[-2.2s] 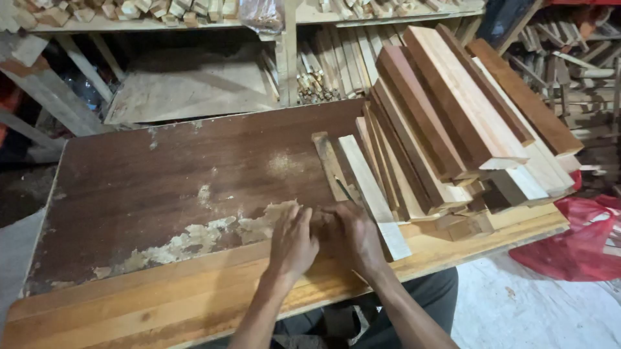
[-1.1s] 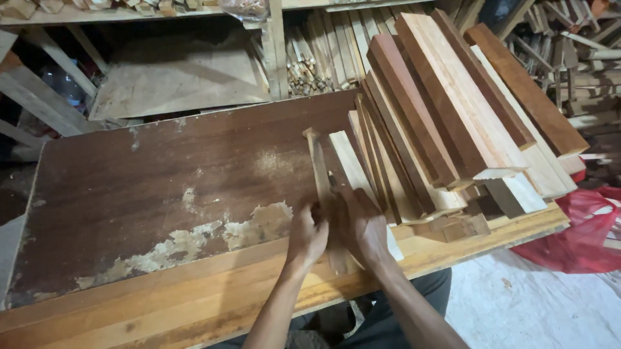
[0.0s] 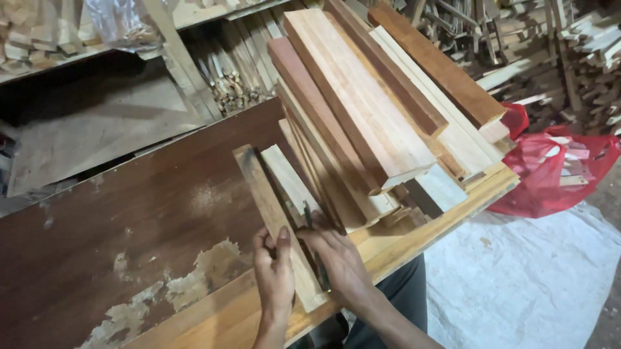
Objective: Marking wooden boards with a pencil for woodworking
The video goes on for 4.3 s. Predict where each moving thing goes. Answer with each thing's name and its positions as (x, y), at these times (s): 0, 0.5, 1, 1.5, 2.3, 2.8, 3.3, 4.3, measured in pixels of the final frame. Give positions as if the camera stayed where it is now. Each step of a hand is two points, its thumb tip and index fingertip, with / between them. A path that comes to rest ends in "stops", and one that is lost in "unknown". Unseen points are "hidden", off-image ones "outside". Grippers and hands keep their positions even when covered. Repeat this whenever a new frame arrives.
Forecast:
thin wooden template strip with dark stain: (279, 228) (269, 229) (225, 259) (185, 298) (202, 286) (196, 291) stops
pale whitish wooden board: (303, 206) (302, 207) (271, 234) (221, 279) (230, 272) stops
dark pencil: (315, 245) (313, 253) (281, 276) (229, 328) (247, 305) (242, 304) (245, 303) (248, 298)
left hand: (281, 232)/(278, 229) (273, 236)/(268, 231) (230, 267)/(226, 260) (195, 305)/(188, 288) (206, 297)/(199, 277) (207, 296)/(199, 279) (208, 296)/(194, 276) (210, 296)/(194, 276)
right hand: (308, 262)/(297, 237) (319, 287)/(297, 242) (283, 281)/(265, 261) (220, 332)/(206, 319) (232, 314)/(228, 300) (225, 311)/(221, 293) (229, 308)/(224, 294) (228, 306)/(219, 293)

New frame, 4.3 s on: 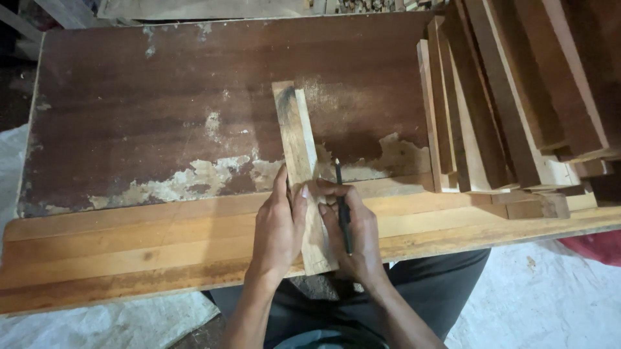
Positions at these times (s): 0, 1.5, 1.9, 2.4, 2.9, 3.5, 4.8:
dark pencil: (343, 207) (374, 150) (364, 182) (367, 247) (358, 196) (373, 201) (381, 267)
left hand: (303, 189)/(287, 164) (303, 194)/(284, 166) (305, 196)/(284, 163) (302, 194)/(283, 161) (306, 196)/(284, 162) (306, 211)/(284, 162) (304, 199)/(283, 162)
right hand: (318, 206)/(317, 190) (346, 144)/(333, 143) (341, 177)/(330, 183) (343, 233)/(338, 244) (338, 189)/(332, 188) (346, 194)/(339, 193) (350, 250)/(344, 265)

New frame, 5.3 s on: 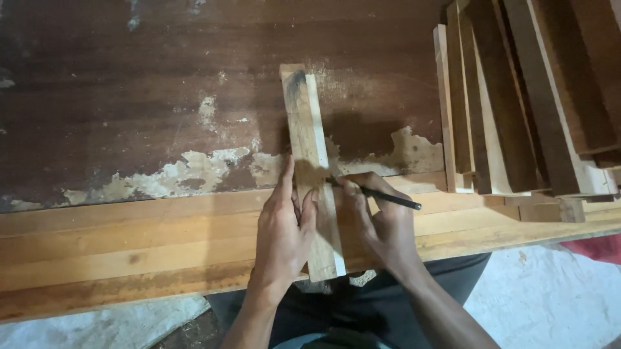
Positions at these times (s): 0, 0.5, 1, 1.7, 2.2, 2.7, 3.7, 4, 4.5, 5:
thin wooden template strip with dark stain: (308, 172) (308, 168) (312, 180) (314, 202) (314, 203) (316, 224) (318, 244) stops
pale whitish wooden board: (325, 174) (325, 171) (329, 182) (331, 203) (331, 205) (334, 228) (338, 248) stops
dark pencil: (376, 194) (424, 280) (360, 217) (366, 239) (395, 168) (386, 152) (370, 179) (390, 233) (363, 162) (400, 229)
left hand: (314, 196)/(289, 154) (308, 204)/(289, 158) (314, 203)/(299, 165) (317, 186)/(287, 144) (314, 189)/(294, 149) (318, 209)/(296, 167) (318, 219)/(310, 190) (309, 238)/(311, 183) (317, 224)/(310, 191) (312, 233)/(312, 184)
right hand: (353, 190)/(343, 182) (390, 277)/(379, 295) (350, 230)/(335, 214) (333, 239)/(337, 227) (367, 158)/(348, 155) (362, 143)/(346, 139) (351, 173)/(340, 162) (365, 230)/(346, 225) (342, 157)/(336, 166) (364, 226)/(354, 233)

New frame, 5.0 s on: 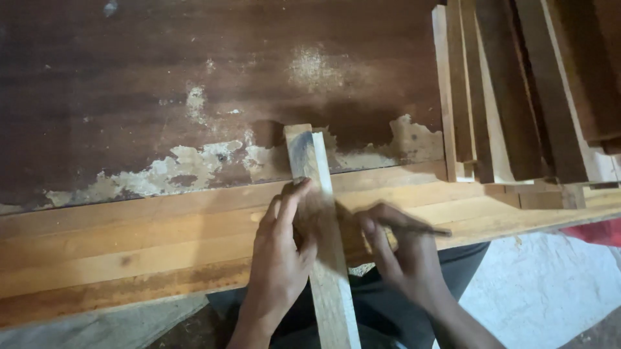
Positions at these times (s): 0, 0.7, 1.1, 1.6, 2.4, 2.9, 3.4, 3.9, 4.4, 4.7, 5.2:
dark pencil: (403, 226) (393, 270) (389, 228) (398, 233) (421, 285) (363, 144) (360, 143) (390, 273) (385, 254) (401, 266) (404, 318)
left hand: (312, 231)/(311, 180) (313, 222)/(314, 182) (311, 229)/(310, 183) (303, 244)/(313, 181) (314, 215)/(310, 180) (315, 219)/(310, 184) (316, 218)/(312, 184) (315, 218)/(312, 182) (309, 234)/(313, 181) (316, 221)/(313, 183) (318, 218)/(312, 183)
right hand: (366, 224)/(356, 231) (372, 266)/(353, 273) (355, 217)/(347, 219) (371, 227)/(354, 225) (388, 271)/(362, 275) (346, 140)/(343, 156) (340, 137)/(334, 142) (361, 258)/(339, 258) (356, 245)/(343, 236) (372, 251)/(351, 241) (370, 295)/(352, 296)

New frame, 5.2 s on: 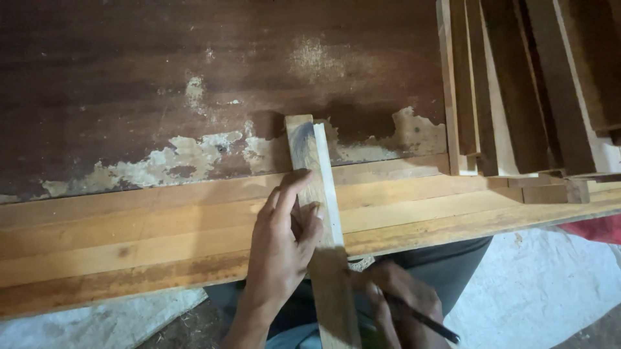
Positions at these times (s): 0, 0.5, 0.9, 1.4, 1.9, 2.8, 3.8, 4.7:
thin wooden template strip with dark stain: (320, 235) (320, 237) (318, 231) (310, 181) (309, 180) (309, 180) (277, 179) (283, 167)
pale whitish wooden board: (339, 238) (342, 246) (343, 239) (332, 186) (330, 178) (332, 184) (325, 198) outside
dark pencil: (408, 309) (371, 263) (366, 256) (393, 181) (381, 215) (404, 279) (365, 224) (231, 297)
left hand: (319, 209)/(313, 174) (312, 212)/(317, 184) (320, 220)/(312, 177) (304, 179)/(307, 141) (300, 181)/(309, 139) (305, 171)/(307, 142) (287, 177)/(275, 152) (164, 308)/(129, 260)
right hand: (373, 286)/(354, 287) (349, 264)/(342, 228) (342, 250)/(340, 225) (368, 169)/(349, 160) (353, 206)/(342, 197) (374, 267)/(354, 270) (339, 223)/(342, 197) (190, 302)/(202, 268)

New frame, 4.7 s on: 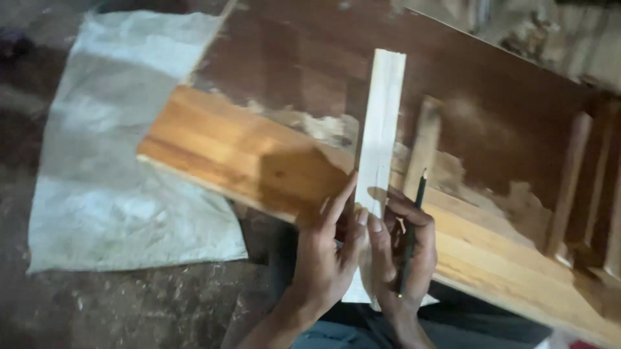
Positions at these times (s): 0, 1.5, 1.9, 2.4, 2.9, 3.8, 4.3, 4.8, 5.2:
pale whitish wooden board: (375, 176) (242, 88) (309, 100) stops
wide pinkish wooden board: outside outside outside outside outside outside (480, 202) (468, 201) (445, 193)
dark pencil: (411, 234) (284, 156) (483, 212) outside outside outside (520, 252) (501, 250) (475, 242)
left hand: (363, 216)/(355, 174) (228, 119)/(232, 96) (433, 177)/(440, 158) outside outside (569, 291)/(563, 219) (466, 276)/(465, 223) (426, 217)/(415, 174) (421, 206)/(418, 158)
right hand: (377, 223)/(392, 206) (264, 149)/(265, 129) (483, 195)/(460, 171) outside outside outside (491, 236)/(500, 219) (477, 237)/(490, 216) (442, 238)/(473, 206)

